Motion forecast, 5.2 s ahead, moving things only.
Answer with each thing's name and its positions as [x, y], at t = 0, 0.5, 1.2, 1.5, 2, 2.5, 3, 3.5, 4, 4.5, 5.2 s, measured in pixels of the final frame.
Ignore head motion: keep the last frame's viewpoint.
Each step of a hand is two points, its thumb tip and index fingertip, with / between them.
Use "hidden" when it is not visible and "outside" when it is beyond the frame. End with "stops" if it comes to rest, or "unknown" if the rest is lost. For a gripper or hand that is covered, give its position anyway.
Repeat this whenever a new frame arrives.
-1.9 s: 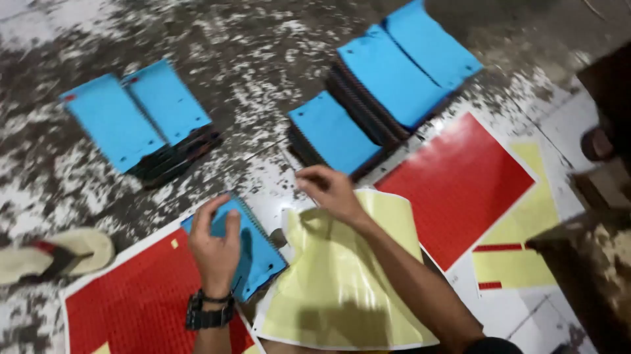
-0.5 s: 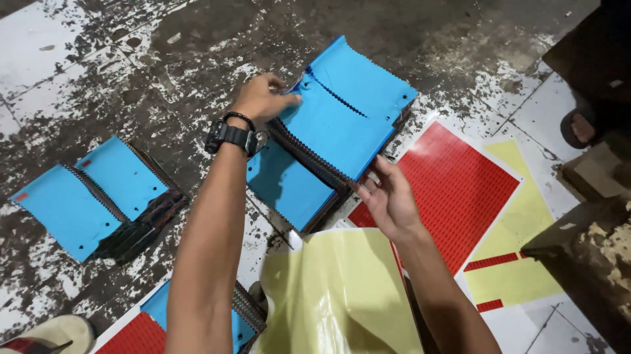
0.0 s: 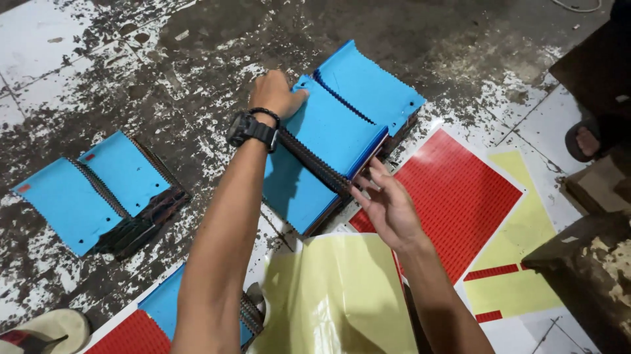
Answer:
blue-topped fabric swatch stack: [333, 131] [333, 135] [339, 137] [337, 130] [329, 124] [323, 142] [296, 214] [190, 333] [178, 328] [178, 330] [169, 337]
left hand: [307, 91]/[283, 97] [308, 98]/[286, 104] [318, 95]/[296, 81] [317, 78]/[289, 88] [306, 81]/[291, 90] [282, 130]/[275, 128] [297, 271]/[281, 223] outside outside outside [134, 329]/[120, 307]
right hand: [372, 173]/[373, 160] [367, 179]/[360, 151] [371, 183]/[383, 182] [363, 195]/[359, 201] [315, 161]/[302, 151] [351, 137]/[343, 149] [327, 156]/[313, 156] [172, 275]/[179, 277] [157, 266]/[177, 270] [154, 273]/[171, 269] [150, 288]/[161, 251]

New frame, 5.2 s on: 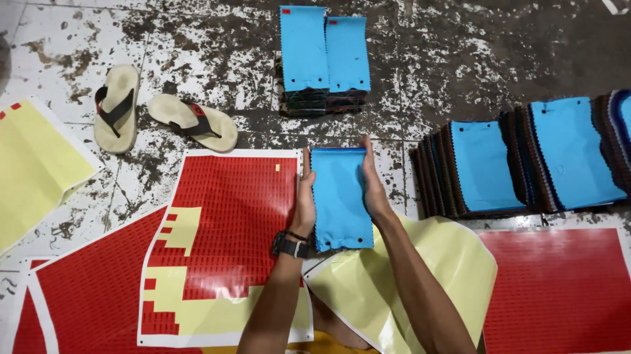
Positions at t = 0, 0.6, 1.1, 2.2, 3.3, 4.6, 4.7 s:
yellow backing sheet with red sticker strip: [399, 285] [399, 285] [399, 285] [399, 285] [384, 267] stops
left hand: [313, 172]/[302, 149] [311, 152]/[309, 135] [320, 164]/[309, 139] [278, 162]/[284, 163] [431, 329]/[437, 283] [438, 351]/outside outside
right hand: [364, 154]/[367, 134] [359, 144]/[358, 128] [337, 168]/[355, 133] [375, 163]/[375, 153] [465, 346]/[472, 337] outside outside

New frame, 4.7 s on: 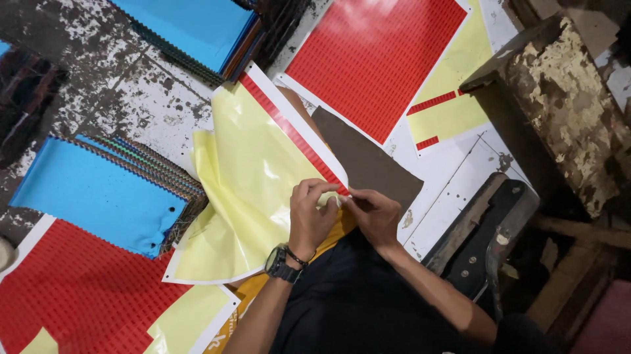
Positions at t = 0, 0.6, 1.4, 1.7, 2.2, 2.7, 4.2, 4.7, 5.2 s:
small red sticker: hidden hidden hidden hidden hidden [325, 165] [314, 161] [314, 164] [301, 160]
left hand: [331, 198]/[338, 188] [333, 199]/[340, 187] [337, 198]/[341, 185] [342, 191]/[341, 189] [332, 194]/[336, 177] [333, 193]/[324, 165] [328, 190]/[307, 162] [330, 195]/[310, 166] [317, 182]/[309, 164]
right hand: [341, 199]/[349, 191] [341, 197]/[347, 194] [346, 198]/[351, 195] [345, 199]/[348, 185] [342, 197]/[342, 194] [337, 193]/[345, 180] [332, 192]/[339, 182] [337, 192]/[338, 185] [331, 183]/[337, 173]

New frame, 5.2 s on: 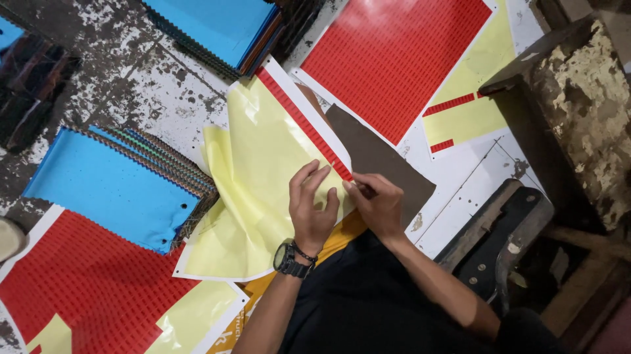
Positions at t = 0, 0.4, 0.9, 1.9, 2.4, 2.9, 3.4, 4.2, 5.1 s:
yellow backing sheet with red sticker strip: [266, 174] [266, 171] [265, 172] [269, 200] stops
small red sticker: hidden hidden hidden hidden [75, 248] [87, 231] [38, 198] [45, 190] hidden
small red sticker: [316, 161] [305, 157] [273, 158] [181, 160] [41, 241] [22, 244] hidden hidden outside
small red sticker: hidden hidden hidden [205, 227] [103, 287] [86, 285] hidden hidden [46, 252]
left hand: [332, 184]/[325, 166] [320, 182]/[306, 164] [330, 177]/[313, 151] [164, 182]/[179, 167] [34, 262]/[72, 243] [15, 261]/[57, 245] [61, 228]/[55, 214] [62, 213]/[50, 194] [16, 239]/outside
right hand: [344, 185]/[352, 175] [351, 195]/[358, 192] [344, 181]/[352, 170] [237, 167]/[235, 158] [90, 238]/[87, 241] [96, 222]/[93, 224] [48, 194]/[56, 193] [71, 171]/[36, 171] [48, 210]/[36, 206]

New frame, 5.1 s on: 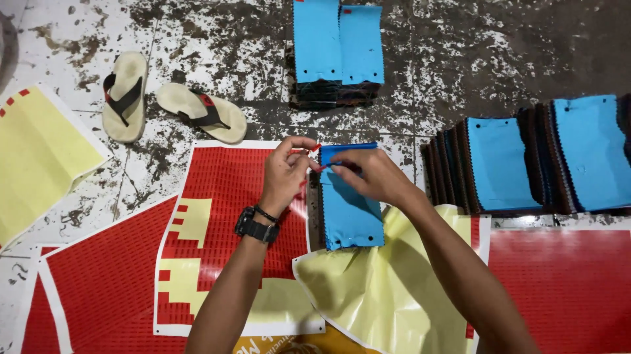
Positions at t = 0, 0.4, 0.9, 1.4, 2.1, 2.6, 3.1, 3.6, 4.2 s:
small red sticker: [315, 148] [325, 160] [330, 153] hidden hidden hidden hidden hidden hidden
small red sticker: [320, 168] [321, 175] hidden hidden [323, 166] [330, 153] hidden hidden hidden
left hand: [303, 163]/[315, 145] [310, 164]/[324, 145] [307, 166]/[319, 158] [316, 160]/[328, 156] [306, 165]/[319, 146] [301, 164]/[314, 156] [315, 161]/[328, 155] [293, 164]/[304, 143] [300, 155]/[316, 141]
right hand: [336, 169]/[329, 160] [335, 163]/[330, 160] [340, 157]/[335, 157] [341, 153]/[337, 139] [334, 166]/[329, 163] [335, 155]/[332, 155] [338, 160]/[342, 149] [345, 172]/[347, 172] [341, 160]/[338, 159]

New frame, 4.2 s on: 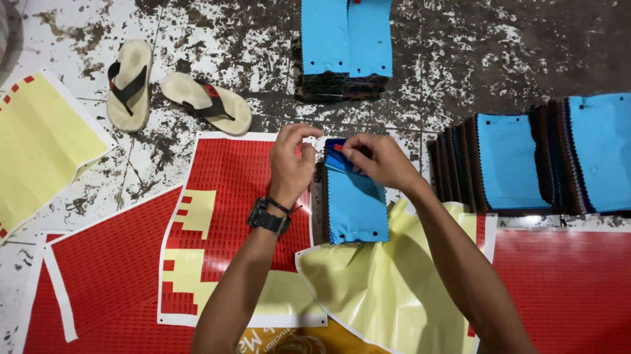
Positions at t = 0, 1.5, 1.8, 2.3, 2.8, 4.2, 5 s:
small red sticker: hidden [312, 171] [323, 170] [341, 147] hidden hidden hidden
small red sticker: hidden hidden hidden hidden hidden [333, 164] [338, 144]
left hand: [305, 147]/[322, 134] [309, 153]/[320, 136] [330, 136]/[333, 128] [311, 140]/[315, 135] [317, 153]/[333, 148] [319, 118]/[323, 115] [306, 131]/[311, 125]
right hand: [347, 153]/[343, 152] [350, 141]/[357, 148] [339, 169]/[333, 162] [348, 148]/[346, 149] [347, 151]/[345, 149] [340, 166]/[337, 166] [347, 147]/[346, 147]

